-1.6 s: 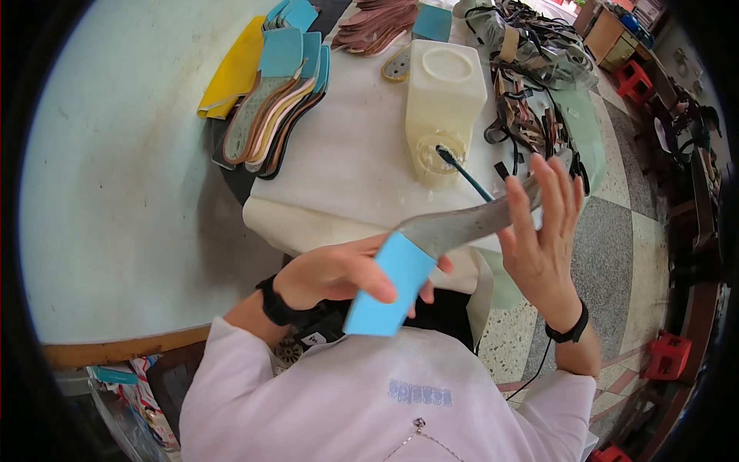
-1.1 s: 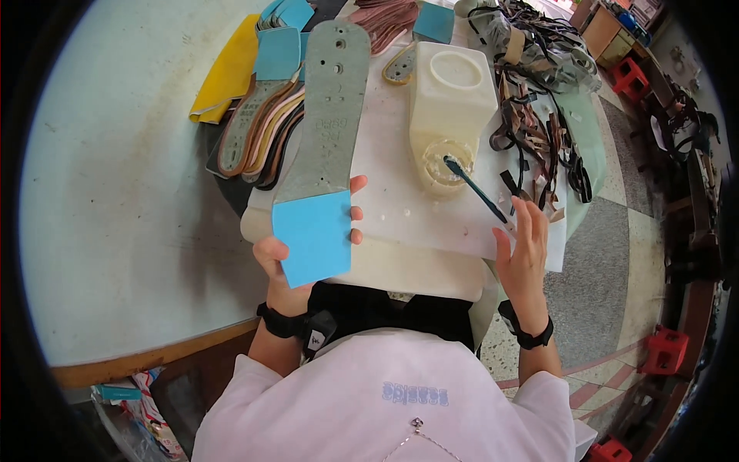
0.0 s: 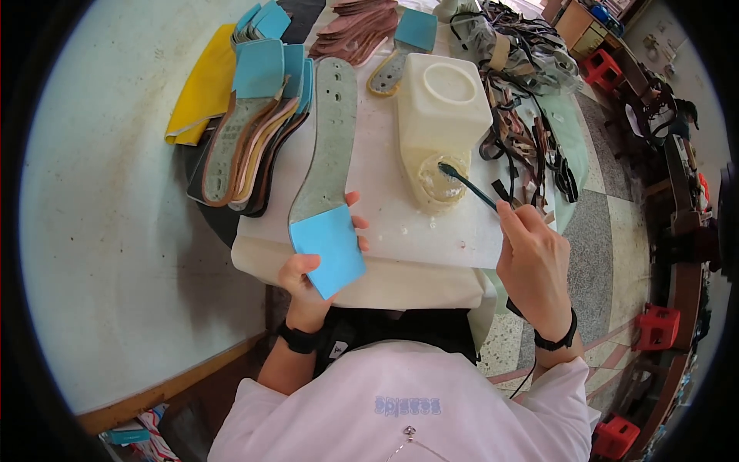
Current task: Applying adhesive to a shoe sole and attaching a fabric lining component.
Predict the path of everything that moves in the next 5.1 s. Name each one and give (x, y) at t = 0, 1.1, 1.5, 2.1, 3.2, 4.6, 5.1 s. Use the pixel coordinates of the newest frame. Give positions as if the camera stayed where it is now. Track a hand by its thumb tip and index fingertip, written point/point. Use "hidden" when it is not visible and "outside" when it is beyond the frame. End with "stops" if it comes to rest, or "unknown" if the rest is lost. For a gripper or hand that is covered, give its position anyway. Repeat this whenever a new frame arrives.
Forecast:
grey shoe sole with blue toe lining: (327, 179) (388, 141) (421, 131) (420, 147) (451, 145) (446, 122) (444, 123)
teal toothbrush: (473, 188) (472, 185) (487, 192) (482, 202) (506, 195) (483, 185) (476, 190)
left hand: (316, 259)/(338, 191) (323, 224)/(374, 160) (355, 201)/(397, 136) (374, 215)/(399, 145) (420, 233)/(412, 135) (414, 217)/(397, 108) (411, 216)/(398, 107)
right hand: (514, 236)/(505, 211) (505, 219)/(502, 214) (519, 233)/(514, 216) (507, 246)/(503, 229) (518, 242)/(531, 225) (495, 237)/(508, 217) (487, 240)/(497, 220)

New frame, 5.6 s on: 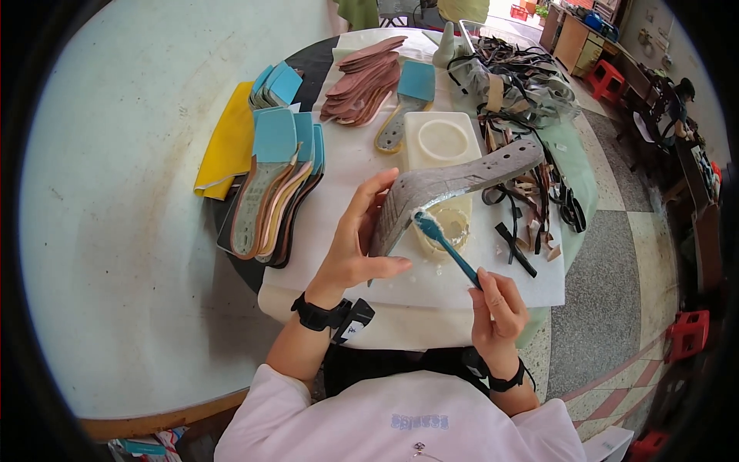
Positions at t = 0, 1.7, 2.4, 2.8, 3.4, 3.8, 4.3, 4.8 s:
grey shoe sole with blue toe lining: (432, 184) (432, 189) (441, 188) (442, 190) stops
teal toothbrush: (450, 249) (459, 247) (478, 239) (509, 231) (516, 236) (487, 244) (496, 240) (497, 239)
right hand: (476, 287)/(482, 268) (482, 285)/(487, 266) (492, 283)/(499, 262) (512, 277)/(523, 259) (522, 280)/(533, 262) (507, 287)/(516, 269) (508, 286)/(518, 268) (509, 283)/(521, 266)

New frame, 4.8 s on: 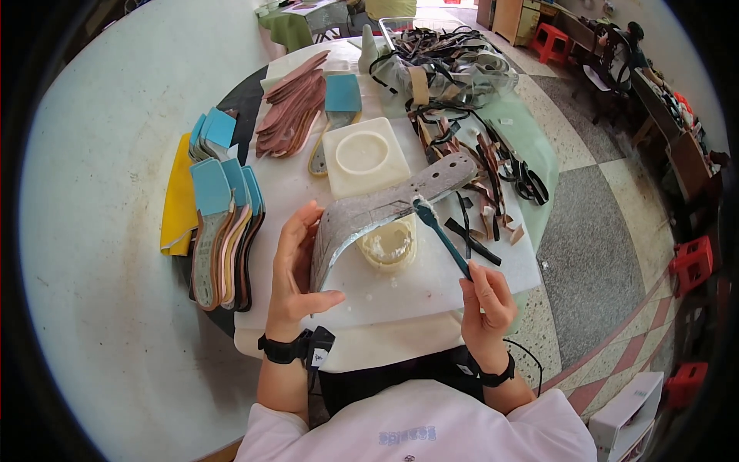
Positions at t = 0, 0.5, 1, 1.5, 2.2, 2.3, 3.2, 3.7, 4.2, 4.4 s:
grey shoe sole with blue toe lining: (371, 208) (369, 208) (368, 208) (376, 214) (377, 214) (377, 213) (337, 199) (341, 189) (343, 182) (360, 180)
teal toothbrush: (445, 238) (428, 244) (410, 254) (507, 216) (496, 222) (480, 231) (419, 244) (433, 252) stops
right hand: (470, 280)/(475, 261) (459, 283)/(464, 265) (442, 291)/(445, 272) (509, 266)/(520, 246) (508, 269)/(517, 250) (499, 276)/(506, 256) (458, 264)/(456, 252) (506, 258)/(512, 247) (535, 306)/(529, 308) (529, 331)/(526, 334)

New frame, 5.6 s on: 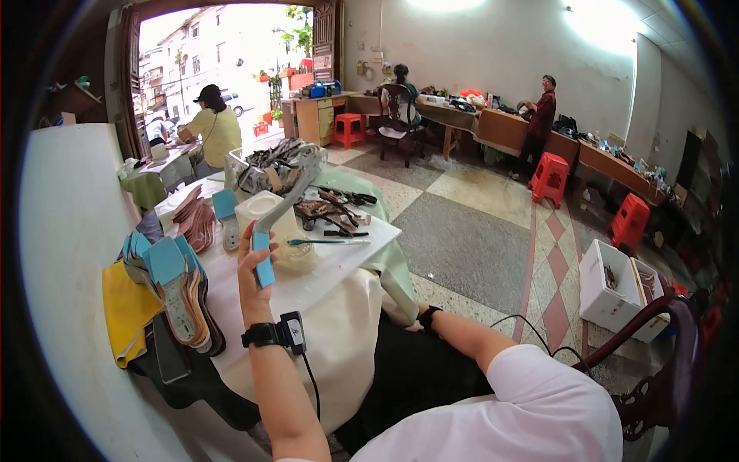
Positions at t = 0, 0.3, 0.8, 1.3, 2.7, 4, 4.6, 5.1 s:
grey shoe sole with blue toe lining: (276, 213) (273, 212) (278, 212) (274, 213) (251, 225) (253, 274) (285, 264) (266, 284)
teal toothbrush: (327, 241) (327, 241) (327, 241) (327, 241) (316, 240) (308, 231) (325, 229) (327, 204)
left hand: (264, 252)/(257, 223) (260, 252)/(254, 225) (261, 253)/(256, 224) (259, 250)/(254, 225) (230, 265)/(250, 244) (238, 341)/(242, 309) (254, 316)/(263, 293) (254, 340)/(231, 311)
right hand: (376, 292)/(370, 276) (390, 289)/(387, 277) (408, 288)/(408, 281) (414, 297)/(415, 297) (348, 248)/(339, 239) (337, 230)/(333, 229) (350, 236)/(344, 232) (356, 214)/(349, 210)

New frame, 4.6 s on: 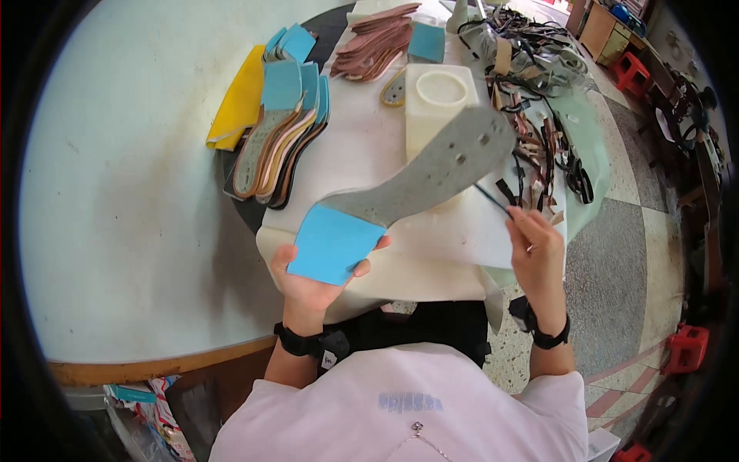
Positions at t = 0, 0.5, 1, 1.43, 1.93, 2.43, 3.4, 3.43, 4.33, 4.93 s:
grey shoe sole with blue toe lining: (393, 199) (362, 193) (364, 190) (355, 187) (354, 188) (326, 197) (329, 184) (329, 184) (324, 187) (324, 189)
teal toothbrush: (488, 196) (522, 173) (518, 170) (503, 178) (511, 170) (480, 181) (470, 183) (471, 183) (473, 178) (465, 181)
left hand: (286, 245)/(341, 208) (276, 259)/(299, 195) (276, 260)/(297, 195) (274, 261)/(293, 197) (272, 257)/(290, 198) (283, 244)/(295, 197) (270, 216)/(308, 184) (271, 217)/(308, 184) (268, 218)/(306, 184) (273, 221)/(310, 187)
right hand: (513, 226)/(512, 214) (540, 218)/(541, 201) (541, 212)/(544, 191) (531, 218)/(537, 195) (524, 214)/(528, 199) (488, 216)/(490, 208) (477, 216)/(478, 210) stops

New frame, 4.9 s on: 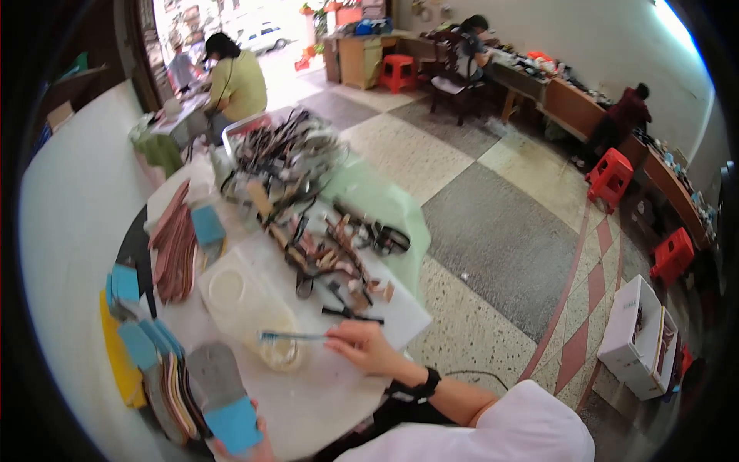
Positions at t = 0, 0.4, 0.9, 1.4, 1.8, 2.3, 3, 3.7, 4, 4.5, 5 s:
grey shoe sole with blue toe lining: (224, 397) (251, 367) (260, 368) (281, 353) (276, 349) (233, 380) (251, 390) (253, 392) (240, 390) (249, 393) (251, 396)
teal toothbrush: (297, 336) (317, 322) (317, 364) (323, 370) (315, 361) (308, 322) (296, 336) (303, 333) (308, 336) (282, 330) (274, 339)
left hand: (214, 441)/(214, 401) (217, 434)/(228, 391) (233, 434)/(254, 389) (234, 416)/(273, 383) (273, 425)/(274, 388) (245, 438)/(246, 426) (258, 447)/(269, 436) (260, 446)/(264, 433) (251, 447)/(254, 432) (248, 442)/(256, 427) (252, 442)/(259, 427)
right hand: (332, 344)/(332, 337) (351, 337)/(343, 328) (326, 377)/(314, 369) (305, 387)/(322, 383) (301, 387)/(315, 383) (351, 340)/(344, 328) (334, 336)/(334, 334) (354, 337)/(337, 330) (354, 336)/(343, 328) (335, 343)/(318, 328) (326, 346)/(310, 330)

